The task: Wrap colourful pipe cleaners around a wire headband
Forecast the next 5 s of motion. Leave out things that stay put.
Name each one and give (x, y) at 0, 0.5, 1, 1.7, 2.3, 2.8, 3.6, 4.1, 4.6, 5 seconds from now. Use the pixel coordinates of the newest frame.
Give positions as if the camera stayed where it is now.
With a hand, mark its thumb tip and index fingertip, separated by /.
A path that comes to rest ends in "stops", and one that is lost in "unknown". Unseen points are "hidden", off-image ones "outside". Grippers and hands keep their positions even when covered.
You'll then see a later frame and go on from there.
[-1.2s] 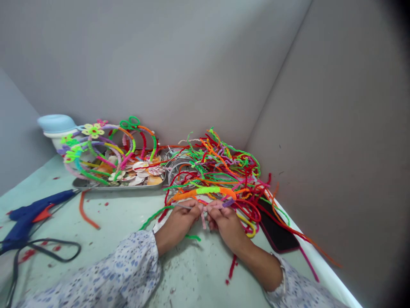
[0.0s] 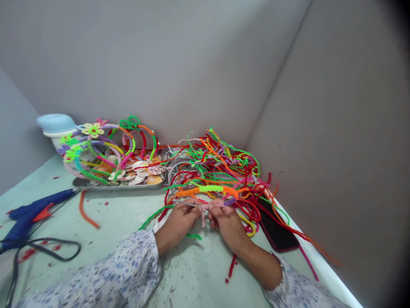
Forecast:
wire headband wrapped in orange, lime and purple: (209, 188) (206, 187) (206, 187) (205, 192) (204, 197) (203, 198) (202, 198) (202, 195) (204, 195) (206, 194)

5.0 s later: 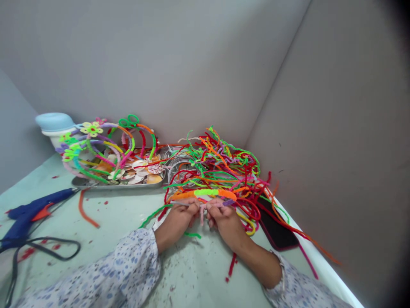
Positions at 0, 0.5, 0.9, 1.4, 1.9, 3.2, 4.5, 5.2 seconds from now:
wire headband wrapped in orange, lime and purple: (206, 192) (205, 191) (210, 189) (210, 188) (210, 185) (205, 197) (201, 194) (205, 194)
left hand: (198, 203)/(199, 218) (198, 206)/(198, 217) (206, 213)/(209, 215) (207, 207)/(205, 208) (209, 207)/(204, 208) (205, 207)/(203, 212) (199, 205)/(198, 213) (200, 201)/(197, 213)

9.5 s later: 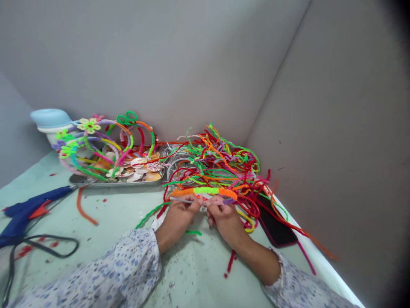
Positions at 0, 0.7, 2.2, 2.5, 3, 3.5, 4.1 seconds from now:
wire headband wrapped in orange, lime and purple: (206, 191) (198, 195) (205, 191) (204, 191) (207, 196) (206, 199) (207, 194)
left hand: (202, 201)/(199, 211) (196, 205)/(193, 213) (205, 203)/(205, 201) (206, 203)/(206, 203) (206, 202)/(206, 205) (203, 204)/(204, 205) (205, 200)/(209, 202)

